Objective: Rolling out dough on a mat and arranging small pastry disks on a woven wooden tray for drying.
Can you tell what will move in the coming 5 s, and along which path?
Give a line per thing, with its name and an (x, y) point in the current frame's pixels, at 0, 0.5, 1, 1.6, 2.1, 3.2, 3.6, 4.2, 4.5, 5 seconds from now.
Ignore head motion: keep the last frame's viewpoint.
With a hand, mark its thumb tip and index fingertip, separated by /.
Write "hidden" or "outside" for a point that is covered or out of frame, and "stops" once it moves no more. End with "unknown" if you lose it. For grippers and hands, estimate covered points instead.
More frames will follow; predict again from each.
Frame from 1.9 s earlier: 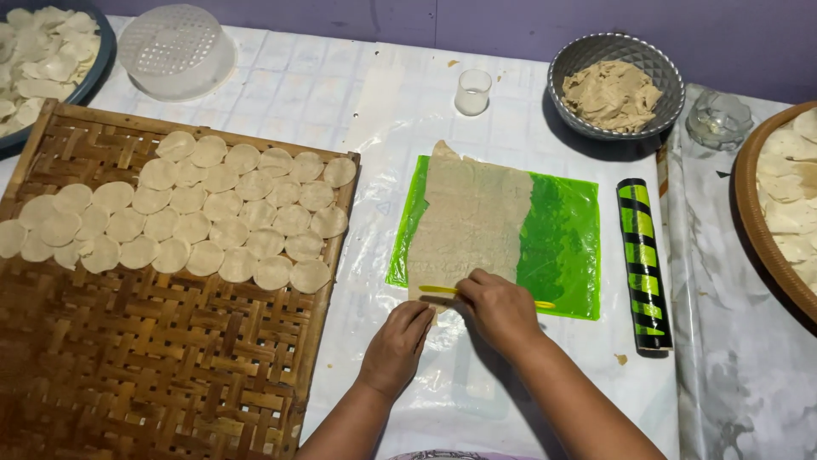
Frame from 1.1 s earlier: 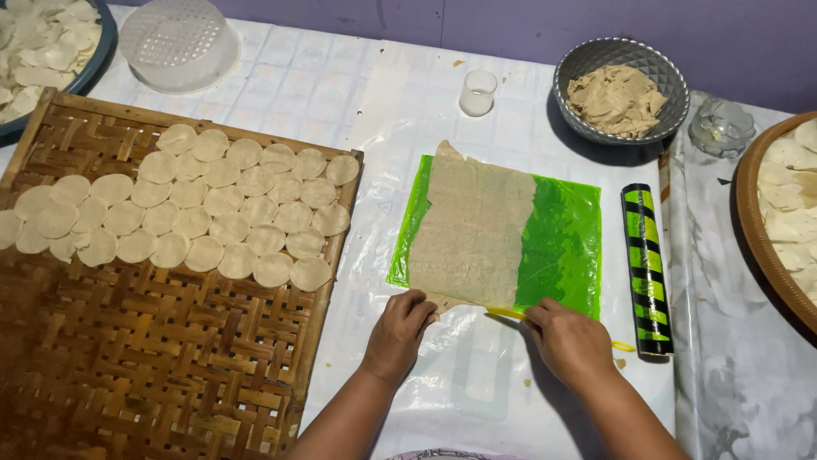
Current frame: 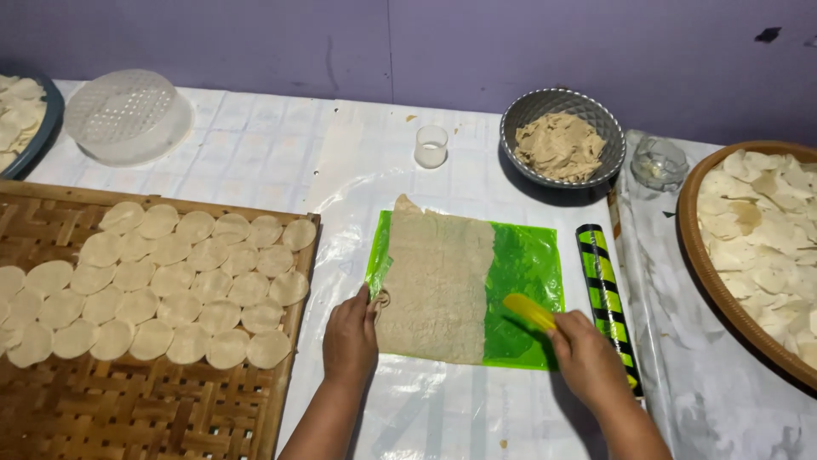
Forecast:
yellow plastic spatula: (564, 337) (598, 169) (568, 134) (582, 149) (577, 151) (588, 167) (557, 210) (415, 304) (416, 306) (469, 349)
scooped lump of beige dough: hidden hidden hidden hidden hidden (547, 142) (513, 174) (371, 280) (370, 280) (391, 283)
left hand: (374, 309)/(370, 293) (364, 322)/(353, 300) (359, 321)/(354, 302) (357, 324)/(351, 308) (355, 322)/(351, 305) (350, 321)/(348, 304) (344, 318)/(345, 302) (353, 326)/(350, 295) (349, 317)/(345, 290) (372, 269)/(367, 255)
right hand: (552, 330)/(554, 318) (579, 156)/(588, 157) (546, 149)/(553, 142) (544, 149)/(555, 158) (543, 150)/(559, 161) (563, 142)/(564, 159) (537, 187)/(535, 202) (409, 313)/(393, 280) (408, 316)/(395, 287) (467, 358)/(465, 329)

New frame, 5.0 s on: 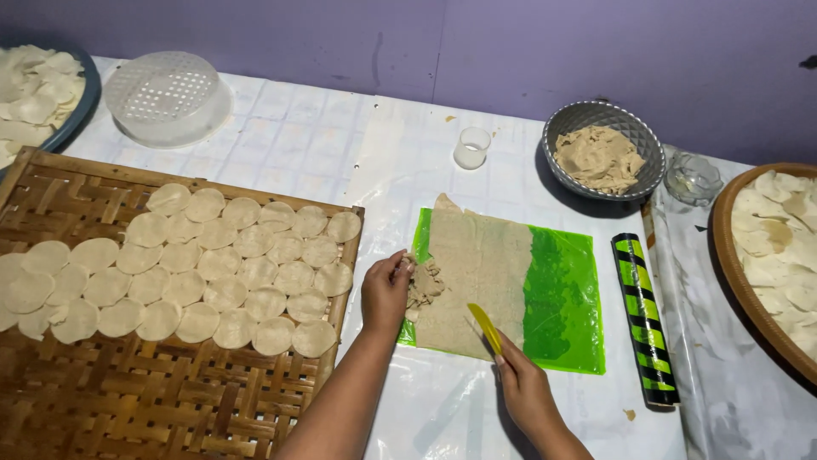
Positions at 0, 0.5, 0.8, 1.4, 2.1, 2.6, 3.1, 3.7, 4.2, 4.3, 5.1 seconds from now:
yellow plastic spatula: (500, 350) (577, 366) (622, 382) (611, 380) stops
green and black striped rolling pin: (645, 319) (645, 319) (645, 319) (618, 285) (463, 307) (463, 273) (461, 287) (461, 307) (462, 332) (460, 340) (467, 284)
left hand: (406, 266)/(400, 252) (453, 281)/(443, 250) (470, 286)/(444, 248) (388, 254)/(390, 230) (402, 269)/(390, 241) (410, 212)/(396, 188) (407, 242)/(397, 210) (404, 253)/(393, 218) (402, 320)/(387, 282) (401, 337)/(388, 297) (420, 262)/(404, 227)
right hand: (499, 359)/(497, 330) (571, 372)/(581, 341) (613, 391)/(626, 367) (622, 337)/(649, 310) (454, 305)/(485, 274) (461, 224)/(474, 204) (460, 253)/(466, 230) (464, 260)/(475, 237) (463, 329)/(481, 286) (468, 346)/(482, 302) (470, 278)/(495, 247)

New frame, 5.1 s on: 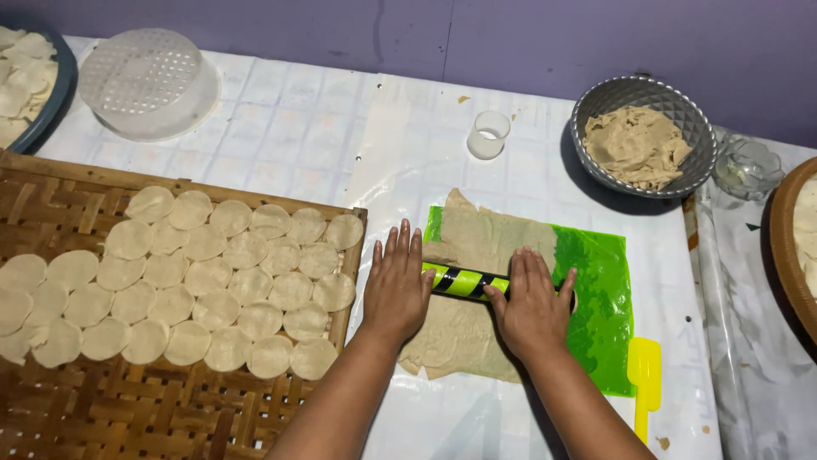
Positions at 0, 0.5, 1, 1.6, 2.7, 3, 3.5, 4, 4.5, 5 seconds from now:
green and black striped rolling pin: (483, 286) (486, 245) (487, 253) (504, 272) (502, 217) (507, 232) (506, 274) (505, 228) (514, 222) (509, 216)
left hand: (433, 270)/(415, 230) (429, 191)/(418, 163) (424, 185)/(412, 164) (439, 254)/(417, 222) (409, 159)/(394, 134) (381, 216)/(372, 186) (441, 247)/(426, 215) (437, 171)/(423, 139) (436, 149)/(416, 129) (385, 208)/(380, 185)
right hand: (488, 286)/(517, 252) (499, 199)/(513, 175) (480, 271)/(481, 234) (479, 276)/(518, 237) (485, 233)/(492, 199) (487, 250)/(490, 215) (463, 271)/(486, 236) (481, 179)/(494, 166) (500, 198)/(512, 195) (498, 240)/(508, 209)

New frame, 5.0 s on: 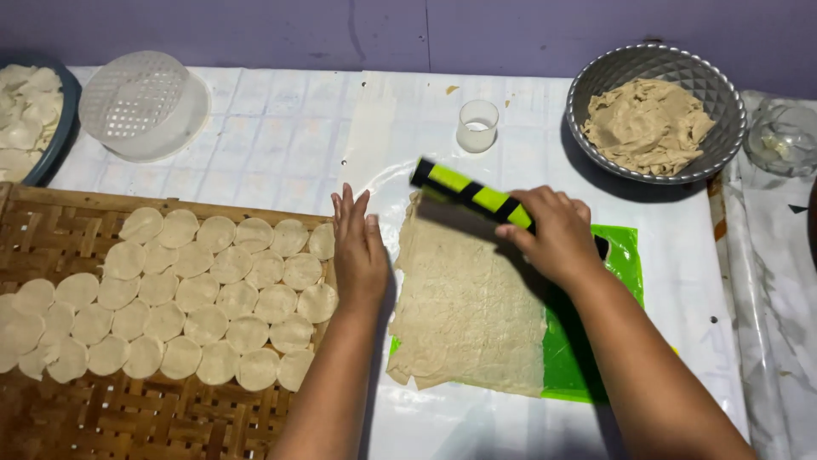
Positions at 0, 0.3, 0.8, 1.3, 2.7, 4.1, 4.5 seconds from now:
green and black striped rolling pin: (509, 211) (482, 300) (483, 311) (485, 354) (514, 264) (488, 252) (487, 215)
left hand: (369, 214)/(366, 190) (396, 217)/(387, 194) (412, 274)/(407, 229) (416, 336)/(403, 295) (444, 280)/(437, 240) (437, 236)/(416, 201) (429, 173)/(413, 142)
right hand: (497, 237)/(509, 203) (466, 299)/(476, 271) (478, 268)/(491, 233) (479, 333)/(499, 289) (513, 278)/(522, 233) (465, 245)/(482, 205) (464, 173)/(477, 144)

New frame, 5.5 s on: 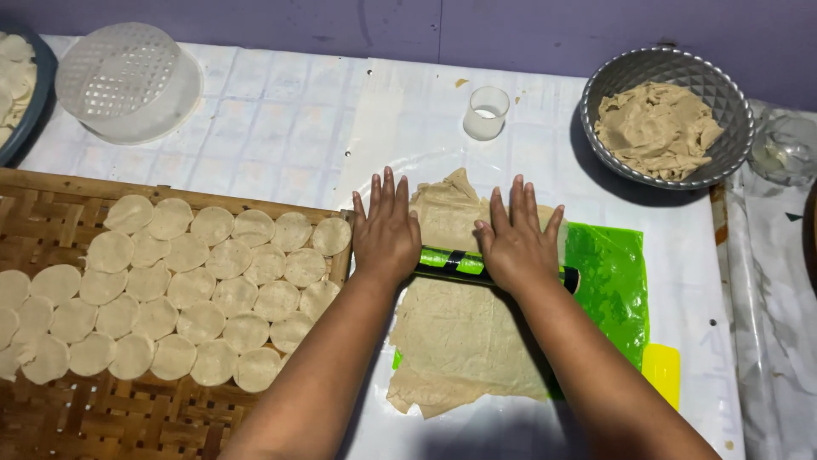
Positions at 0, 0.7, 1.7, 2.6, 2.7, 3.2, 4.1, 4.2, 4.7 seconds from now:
yellow plastic spatula: (663, 381) (663, 381) (663, 381) (663, 381) (663, 381) (663, 381) (492, 384) (465, 371) (559, 395)
green and black striped rolling pin: (485, 268) (478, 301) (474, 348) (469, 443) (478, 451) (733, 370) (723, 394) stops
left hand: (412, 214)/(398, 177) (404, 241)/(391, 204) (422, 274)/(403, 233) (418, 431)/(406, 378) (422, 426)/(400, 374) (461, 430)/(453, 386) (450, 437)/(450, 417) (445, 435)/(445, 417) (444, 434)/(449, 415)
right hand: (480, 221)/(500, 187) (489, 245)/(515, 213) (491, 279)/(508, 240) (488, 443)/(486, 390) (496, 444)/(485, 397) (697, 397)/(752, 372) (466, 402)/(470, 397) (439, 391)/(439, 387) (525, 411)/(522, 406)

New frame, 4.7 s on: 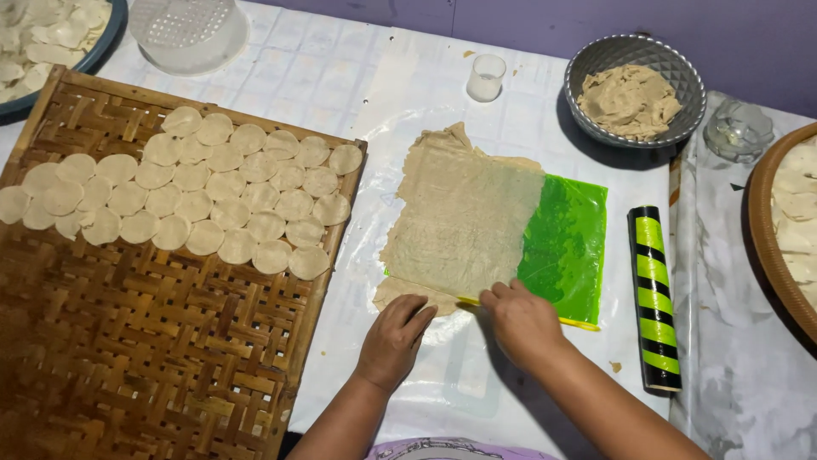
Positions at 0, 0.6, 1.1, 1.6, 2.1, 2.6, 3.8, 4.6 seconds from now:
yellow plastic spatula: (526, 313) (543, 209) (469, 137) (607, 174) (571, 157) (466, 124) (597, 344) (439, 341)
crumpled dough trimming: hidden hidden (430, 86) (430, 86) (454, 94) (409, 91) (541, 232) (541, 232)
left hand: (426, 324)/(432, 308) (422, 325)/(428, 308) (420, 326)/(427, 309) (422, 305)/(424, 294) (412, 150)/(413, 132) (424, 132)/(415, 107) (514, 234)/(503, 189) (417, 313)/(388, 282)
right hand: (494, 312)/(493, 308) (513, 212)/(510, 210) (448, 138)/(445, 136) (576, 170)/(576, 168) (526, 160)/(542, 154) (448, 126)/(446, 116) (587, 333)/(592, 318) (437, 341)/(439, 330)

